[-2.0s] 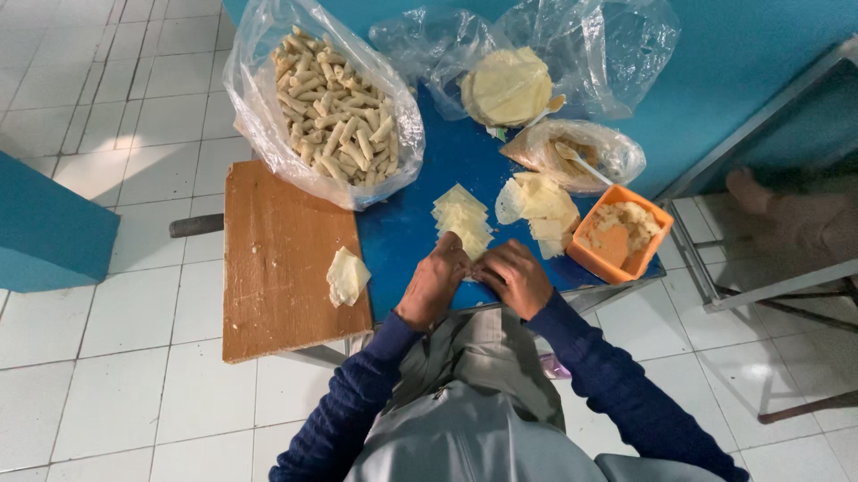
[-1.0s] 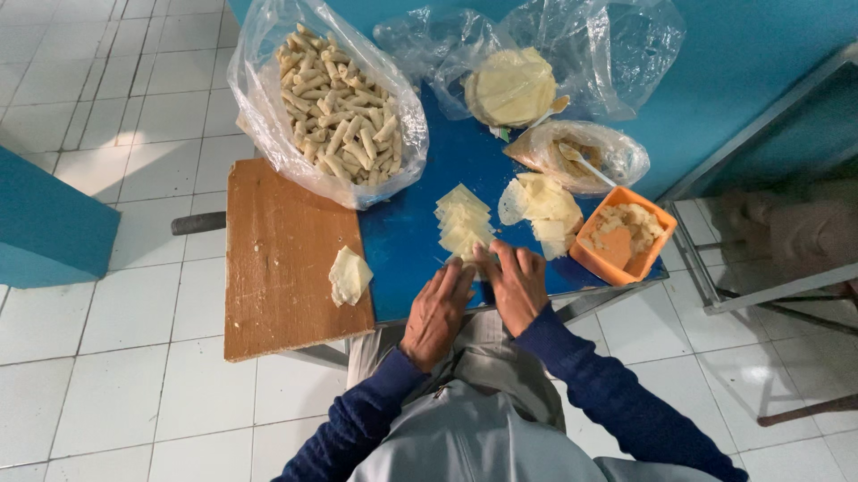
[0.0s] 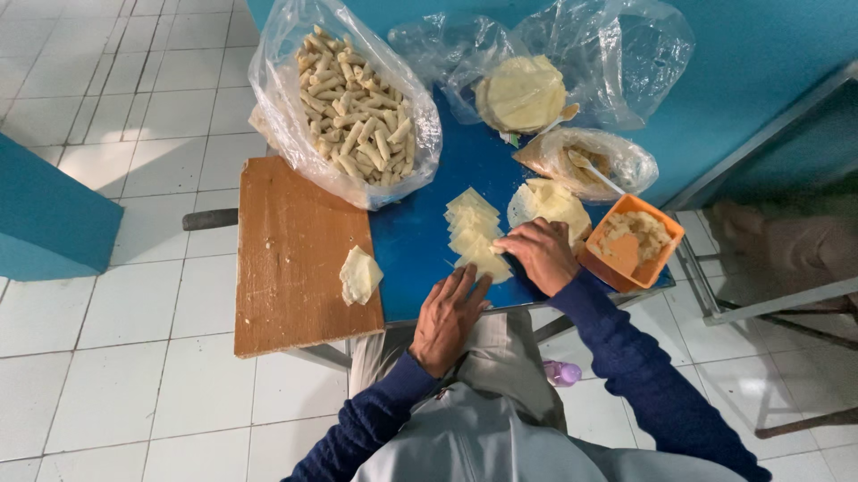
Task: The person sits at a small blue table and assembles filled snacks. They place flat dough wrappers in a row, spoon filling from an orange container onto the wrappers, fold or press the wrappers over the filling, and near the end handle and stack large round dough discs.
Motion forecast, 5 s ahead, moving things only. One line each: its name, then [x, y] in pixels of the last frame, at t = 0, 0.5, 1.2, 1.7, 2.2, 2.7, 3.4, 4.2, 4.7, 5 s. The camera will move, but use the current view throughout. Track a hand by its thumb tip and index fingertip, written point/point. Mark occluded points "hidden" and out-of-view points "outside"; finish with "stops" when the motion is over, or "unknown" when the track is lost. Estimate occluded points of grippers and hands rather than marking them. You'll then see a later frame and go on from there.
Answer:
white plastic spoon: [598, 174] [599, 171] [599, 167] [590, 180] [590, 182] [506, 266] [601, 180] [589, 174] stops
pale dough wrapper for a snack roll: [497, 248] [457, 137] [453, 182] [454, 184] hidden hidden hidden hidden hidden hidden
left hand: [485, 306]/[488, 275] [482, 306]/[489, 276] [441, 188]/[447, 166] [441, 186]/[444, 182] [384, 148]/[364, 105] [466, 275]/[456, 261] [465, 268]/[464, 266] [468, 271]/[469, 256] [468, 270]/[470, 253] [479, 271]/[475, 254]
right hand: [513, 250]/[497, 244] [569, 118]/[558, 109] [615, 166]/[611, 166] [601, 179]/[599, 177] [606, 190]/[607, 184] [525, 273]/[518, 265] [612, 190]/[611, 185] [508, 282]/[507, 266] [507, 280]/[504, 268] [497, 280]/[497, 267]

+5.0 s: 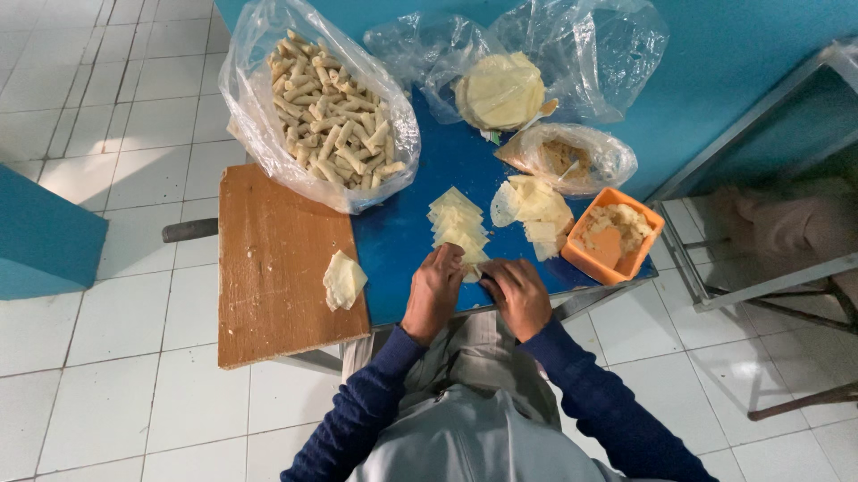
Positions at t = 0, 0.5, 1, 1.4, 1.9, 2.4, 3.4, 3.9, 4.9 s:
pale dough wrapper for a snack roll: [471, 272] [472, 264] [470, 267] [470, 265] [472, 259] [473, 239] [390, 133] [391, 158] [481, 279]
left hand: [466, 270]/[462, 253] [462, 262]/[465, 259] [466, 267]/[462, 263] [462, 258]/[461, 255] [455, 295]/[463, 265] [476, 295]/[475, 264] [477, 285]/[477, 261] [425, 245]/[411, 214] [472, 284]/[472, 279]
right hand: [484, 278]/[484, 265] [484, 261]/[489, 256] [478, 265]/[481, 255] [477, 258]/[474, 252] [486, 268]/[476, 245] [484, 248]/[471, 232] [410, 139]/[390, 128] [402, 147]/[403, 145] [493, 267]/[490, 266]

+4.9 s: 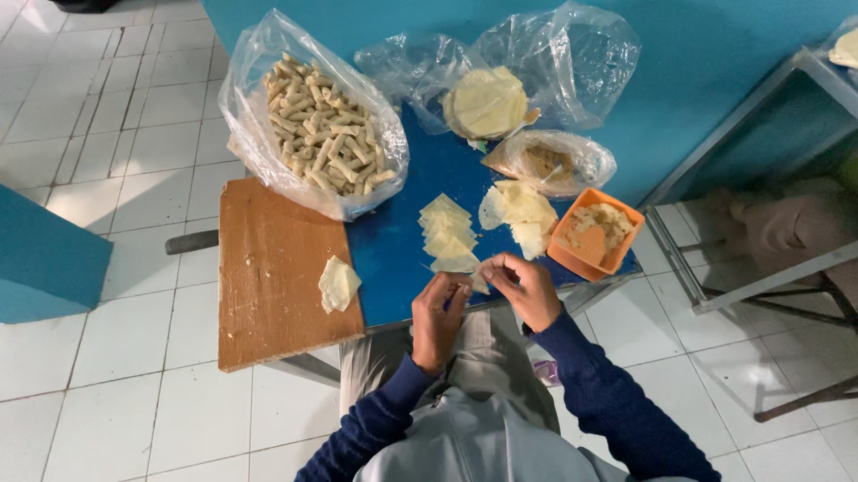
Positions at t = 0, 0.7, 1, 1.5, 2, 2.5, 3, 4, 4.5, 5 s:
pale dough wrapper for a snack roll: [472, 280] [468, 293] [470, 294] [472, 295] [468, 288] [466, 281] [379, 152] hidden hidden hidden
left hand: [465, 288]/[466, 283] [463, 308]/[465, 297] [464, 309]/[465, 298] [465, 308]/[469, 300] [466, 297]/[465, 286] [458, 290]/[461, 276] [443, 269]/[434, 257] [444, 270]/[442, 261] [436, 270]/[435, 255] [440, 271]/[435, 249]
right hand: [486, 271]/[484, 271] [559, 256]/[565, 243] [560, 253]/[570, 248] [508, 296]/[470, 286] [487, 300]/[477, 289] [493, 295]/[473, 278] [432, 157]/[427, 116] [574, 180]/[573, 175] [581, 181]/[575, 179] [590, 193]/[584, 188]

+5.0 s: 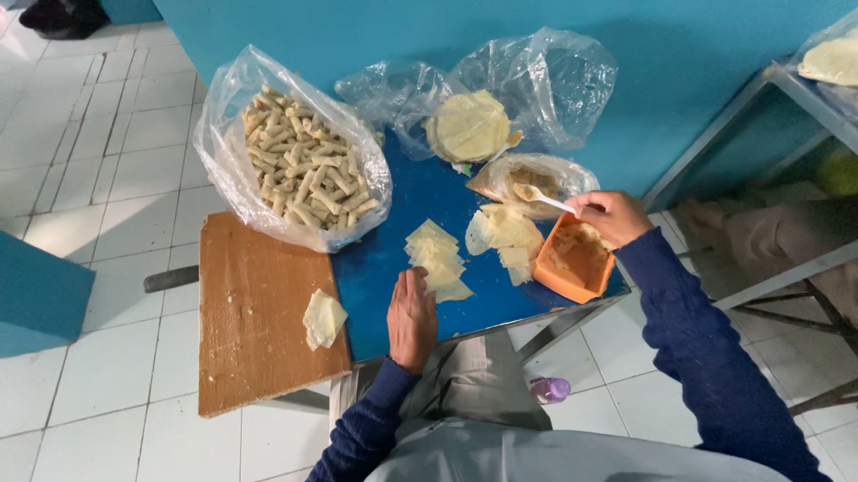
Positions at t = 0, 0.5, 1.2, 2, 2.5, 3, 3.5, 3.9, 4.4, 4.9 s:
white plastic spoon: [546, 199] [476, 281] [542, 216] [554, 194] stops
pale dough wrapper for a snack roll: [450, 288] [450, 288] [450, 288] [453, 287] [447, 292] [448, 285] [444, 285] [445, 281] [448, 275] [449, 263]
left hand: [429, 295]/[423, 273] [431, 291]/[421, 267] [445, 304]/[440, 277] [442, 290]/[442, 278] [446, 306]/[446, 286] [441, 283]/[445, 279] [445, 285]/[443, 282] [441, 275]/[440, 274] [440, 276]/[442, 271] [438, 303]/[444, 276]
right hand: [576, 210]/[570, 205] [507, 280]/[500, 277] [570, 232]/[563, 222] [477, 314]/[471, 292] [464, 297]/[462, 285] [460, 283]/[456, 278] [453, 289]/[456, 283] [458, 277]/[455, 271] [468, 283]/[455, 270] [471, 269]/[449, 251]

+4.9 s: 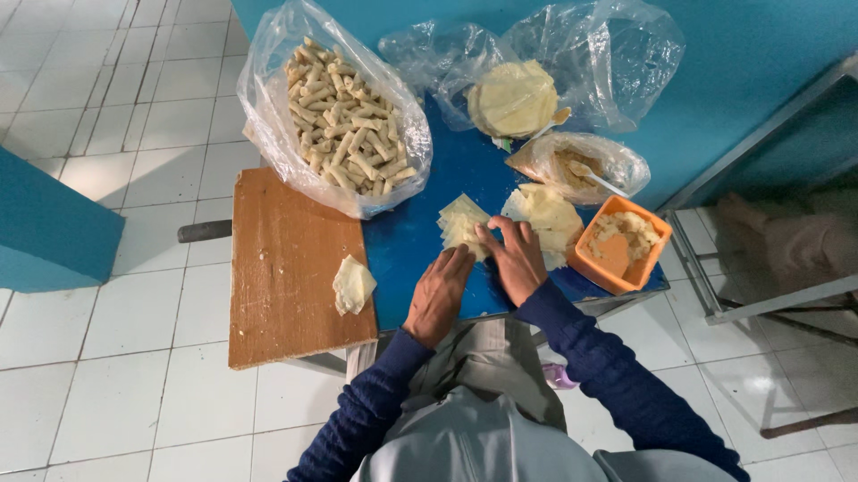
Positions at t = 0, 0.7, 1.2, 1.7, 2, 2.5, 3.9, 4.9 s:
white plastic spoon: [598, 179] [598, 179] [598, 179] [587, 178] [589, 175] [586, 182] [488, 240] [563, 182]
pale dough wrapper for a snack roll: [480, 241] [485, 223] hidden hidden hidden hidden hidden hidden
left hand: [461, 280]/[471, 254] [470, 280]/[478, 254] [472, 281]/[481, 256] [464, 282]/[474, 258] [462, 284]/[472, 259] [459, 286]/[470, 262] [447, 253]/[444, 238] [456, 254]/[458, 240]
right hand: [497, 249]/[477, 229] [487, 219]/[485, 211] [576, 129]/[566, 121] [596, 185]/[599, 178] [602, 180]/[602, 178] [594, 187]/[594, 184] [500, 243]/[500, 240] [578, 201]/[561, 188]

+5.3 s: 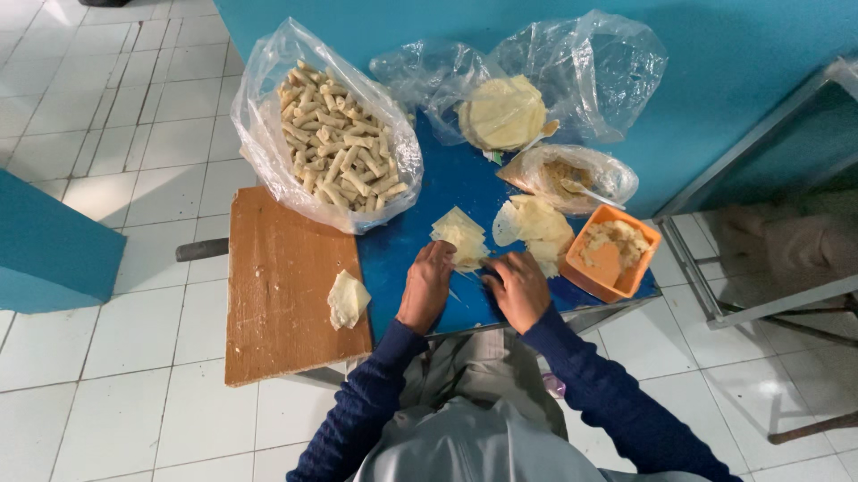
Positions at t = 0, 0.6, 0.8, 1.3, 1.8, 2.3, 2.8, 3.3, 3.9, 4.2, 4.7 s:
pale dough wrapper for a snack roll: [466, 260] [464, 262] [463, 259] [462, 259] [461, 258] [461, 257] [463, 252] [460, 242] [471, 230] [463, 234] [424, 215]
left hand: [449, 262]/[451, 251] [452, 264]/[455, 263] [452, 258]/[455, 258] [456, 265]/[454, 260] [451, 264]/[452, 262] [454, 264]/[456, 260] [449, 257]/[452, 255] [447, 272]/[453, 241] [453, 273]/[456, 261] [464, 251]/[455, 230] [423, 218]/[417, 213]
right hand: [485, 276]/[487, 263] [472, 260]/[475, 258] [471, 256]/[475, 250] [466, 261]/[467, 256] [472, 263]/[470, 260] [467, 260]/[463, 255] [475, 262]/[467, 251] [476, 258]/[464, 241] [482, 228]/[481, 222] [480, 240]/[473, 232] [493, 245]/[488, 228]

